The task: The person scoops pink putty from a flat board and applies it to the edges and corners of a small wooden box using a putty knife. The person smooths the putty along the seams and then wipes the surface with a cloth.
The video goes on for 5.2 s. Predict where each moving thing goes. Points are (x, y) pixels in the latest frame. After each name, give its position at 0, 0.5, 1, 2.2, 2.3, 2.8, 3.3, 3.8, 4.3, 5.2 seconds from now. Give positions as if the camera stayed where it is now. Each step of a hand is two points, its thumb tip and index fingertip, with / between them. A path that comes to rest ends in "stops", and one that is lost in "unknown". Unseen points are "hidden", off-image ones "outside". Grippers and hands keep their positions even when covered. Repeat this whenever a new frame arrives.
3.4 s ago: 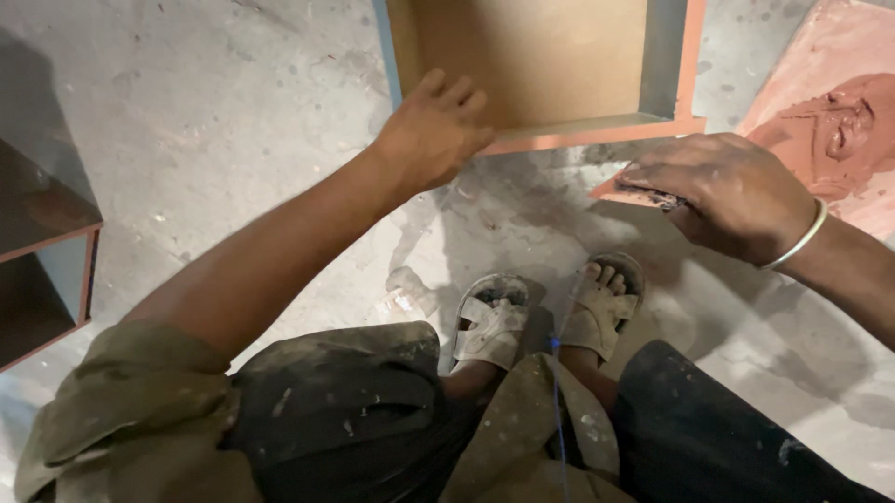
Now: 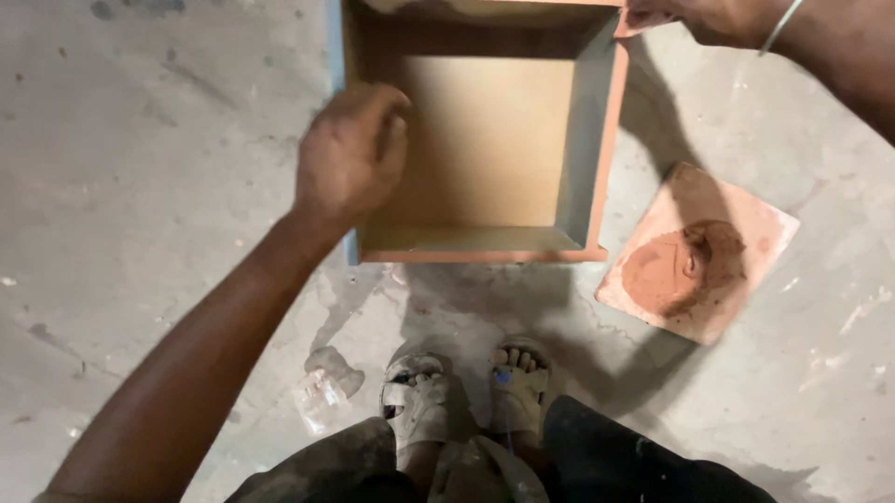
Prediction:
small wooden box with a light blue front: (475, 129) (508, 126) (543, 140) (540, 145) (577, 161) (627, 185) (666, 207) (678, 207) (657, 194) (653, 202)
flat metal putty knife: hidden (676, 181) (649, 217) (720, 316) (713, 313) (681, 312) (660, 315) stops
left hand: (393, 121)/(397, 102) (367, 8)/outside (432, 32)/(480, 9) (527, 266)/(554, 231) (552, 272)/(586, 226) (655, 186)/(615, 164) (664, 204)/(713, 122) (659, 214)/(703, 151) (633, 212)/(674, 144) (639, 237)/(684, 174)

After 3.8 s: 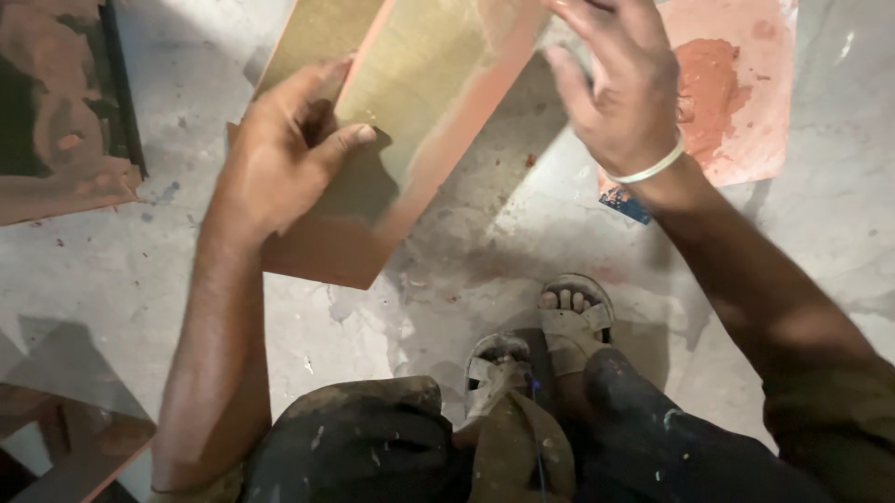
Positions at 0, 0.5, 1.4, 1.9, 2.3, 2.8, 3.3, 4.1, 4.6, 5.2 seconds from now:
small wooden box with a light blue front: (392, 112) (391, 111) (391, 119) (386, 184) (315, 198) (305, 199) (275, 191) (277, 217) (269, 214) (316, 186)
left hand: (372, 132)/(360, 56) (376, 141)/(362, 64) (413, 154)/(394, 78) (416, 305)/(451, 274) (320, 280)/(321, 261) (370, 140)/(351, 128) (318, 209)/(317, 178) (313, 229)/(307, 196) (310, 225)/(308, 193) (395, 124)/(377, 122)
right hand: (583, 63)/(580, 21) (571, 57)/outside (576, 64)/(535, 19) (613, 113)/(590, 88) (548, 134)/(525, 118) (504, 170)/(484, 157) (441, 233)/(407, 214) (451, 262)/(399, 246) (454, 248)/(413, 241) (450, 150)/(413, 125)

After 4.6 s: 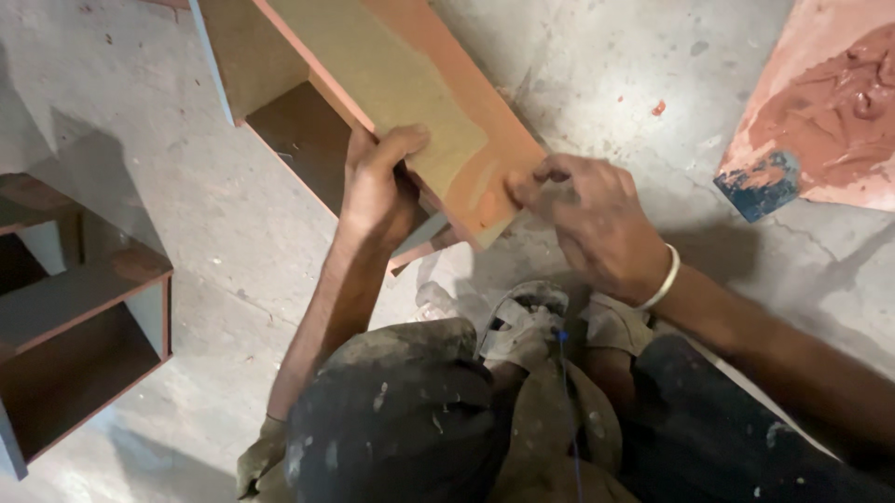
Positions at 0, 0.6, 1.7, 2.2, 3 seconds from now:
small wooden box with a light blue front: (371, 105) (399, 82) (398, 71) (397, 68) (274, 270)
left hand: (419, 136)/(419, 93) (526, 39)/(497, 27) outside outside (264, 271)/(280, 215)
right hand: (565, 216)/(526, 193) (626, 102)/(589, 53) outside outside (727, 17)/outside

